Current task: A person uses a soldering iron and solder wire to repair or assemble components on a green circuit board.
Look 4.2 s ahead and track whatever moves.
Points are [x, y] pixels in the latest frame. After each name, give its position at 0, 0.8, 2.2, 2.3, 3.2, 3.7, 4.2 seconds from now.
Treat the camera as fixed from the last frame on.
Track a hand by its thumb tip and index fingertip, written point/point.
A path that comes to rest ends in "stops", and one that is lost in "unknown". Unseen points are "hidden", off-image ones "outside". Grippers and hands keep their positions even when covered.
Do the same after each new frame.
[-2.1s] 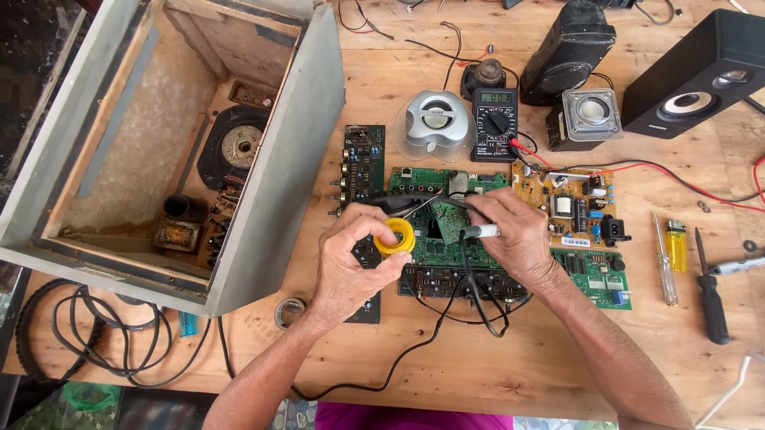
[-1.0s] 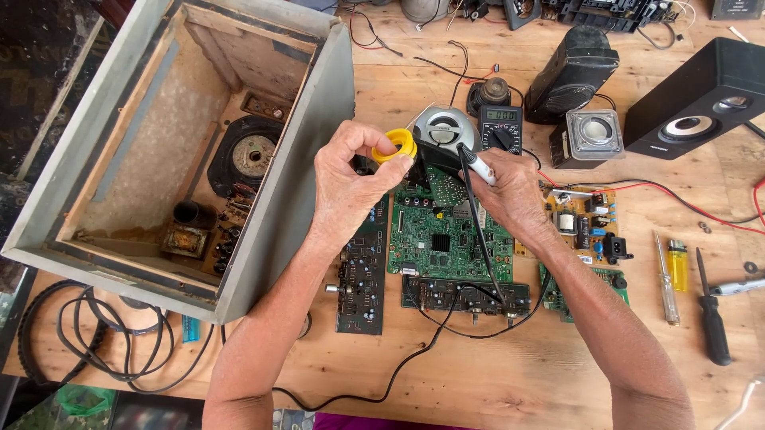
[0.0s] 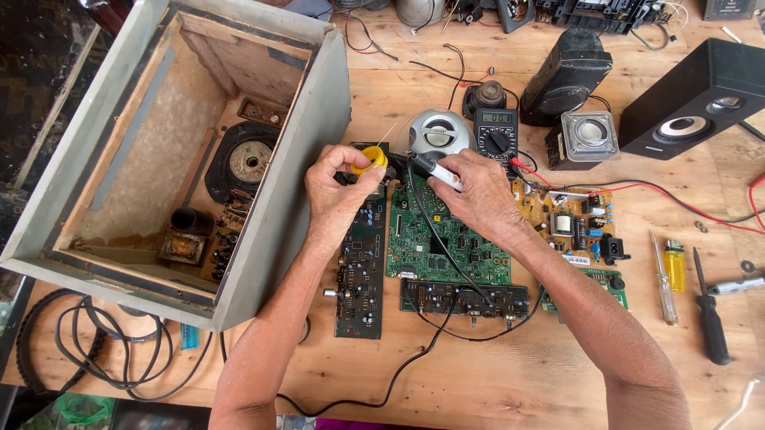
yellow solder wire spool: [369, 160] [367, 204] [394, 239] stops
white-handled soldering iron: [443, 174] [507, 193] [479, 279] stops
curved black panel with attached green circuit board: [399, 165] [401, 189] [395, 187] stops
left hand: [382, 171]/[368, 165] [379, 217]/[367, 210] [397, 254]/[390, 250] stops
right hand: [431, 178]/[434, 172] [470, 181]/[464, 186] [452, 256]/[448, 243] stops

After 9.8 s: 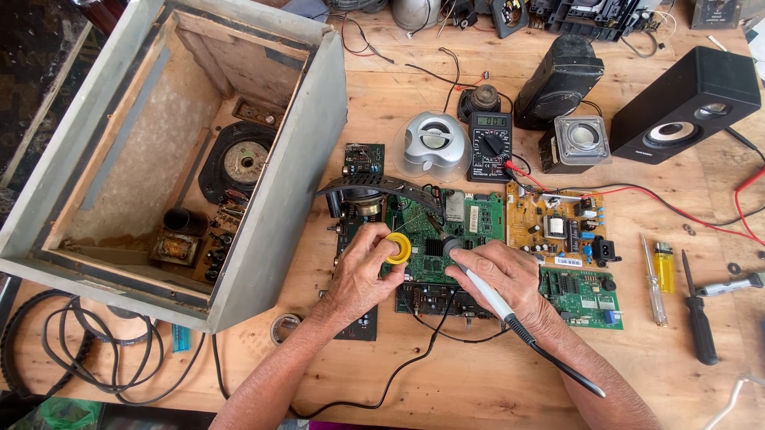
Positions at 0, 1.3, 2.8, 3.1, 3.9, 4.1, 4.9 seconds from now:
yellow solder wire spool: [396, 247] [382, 248] stops
left hand: [399, 259]/[392, 256] [384, 262]/[374, 257] stops

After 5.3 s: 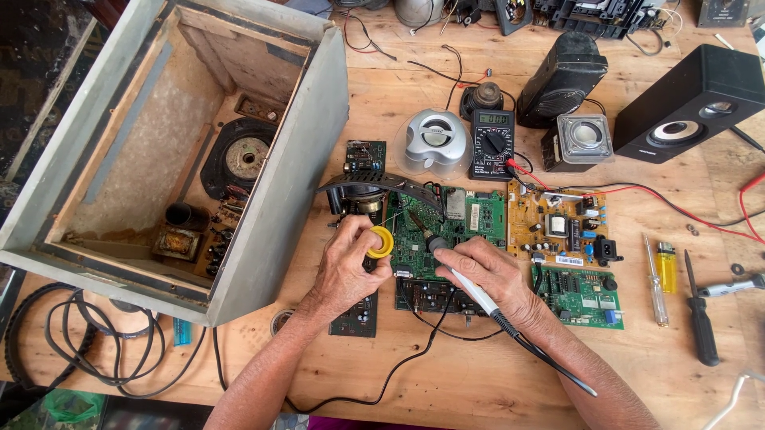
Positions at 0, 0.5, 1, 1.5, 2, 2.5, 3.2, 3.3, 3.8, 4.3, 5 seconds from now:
yellow solder wire spool: [378, 241] [384, 243] [391, 241] [385, 238] [383, 239] [378, 237] [384, 244] [384, 246] [384, 245] [392, 246] [397, 240]
white-handled soldering iron: [469, 285] [480, 283] [478, 283] [471, 286] [491, 291] [553, 301] [494, 302] [485, 300] [470, 285] [469, 278] [481, 273]
left hand: [383, 254]/[373, 250] [386, 253]/[378, 251] [394, 251]/[387, 250] [389, 249]/[382, 247] [388, 250]/[381, 247] [385, 245]/[378, 245] [386, 251]/[382, 252] [386, 252]/[382, 253] [384, 253]/[381, 252] [394, 255]/[392, 252] [397, 248]/[398, 246]
right hand: [447, 263]/[439, 245] [455, 259]/[449, 244] [455, 258]/[448, 246] [449, 261]/[441, 246] [458, 270]/[455, 252] [515, 269]/[523, 260] [463, 278]/[454, 265] [455, 272]/[446, 259] [439, 267]/[440, 251] [437, 258]/[434, 247] [447, 259]/[443, 245]

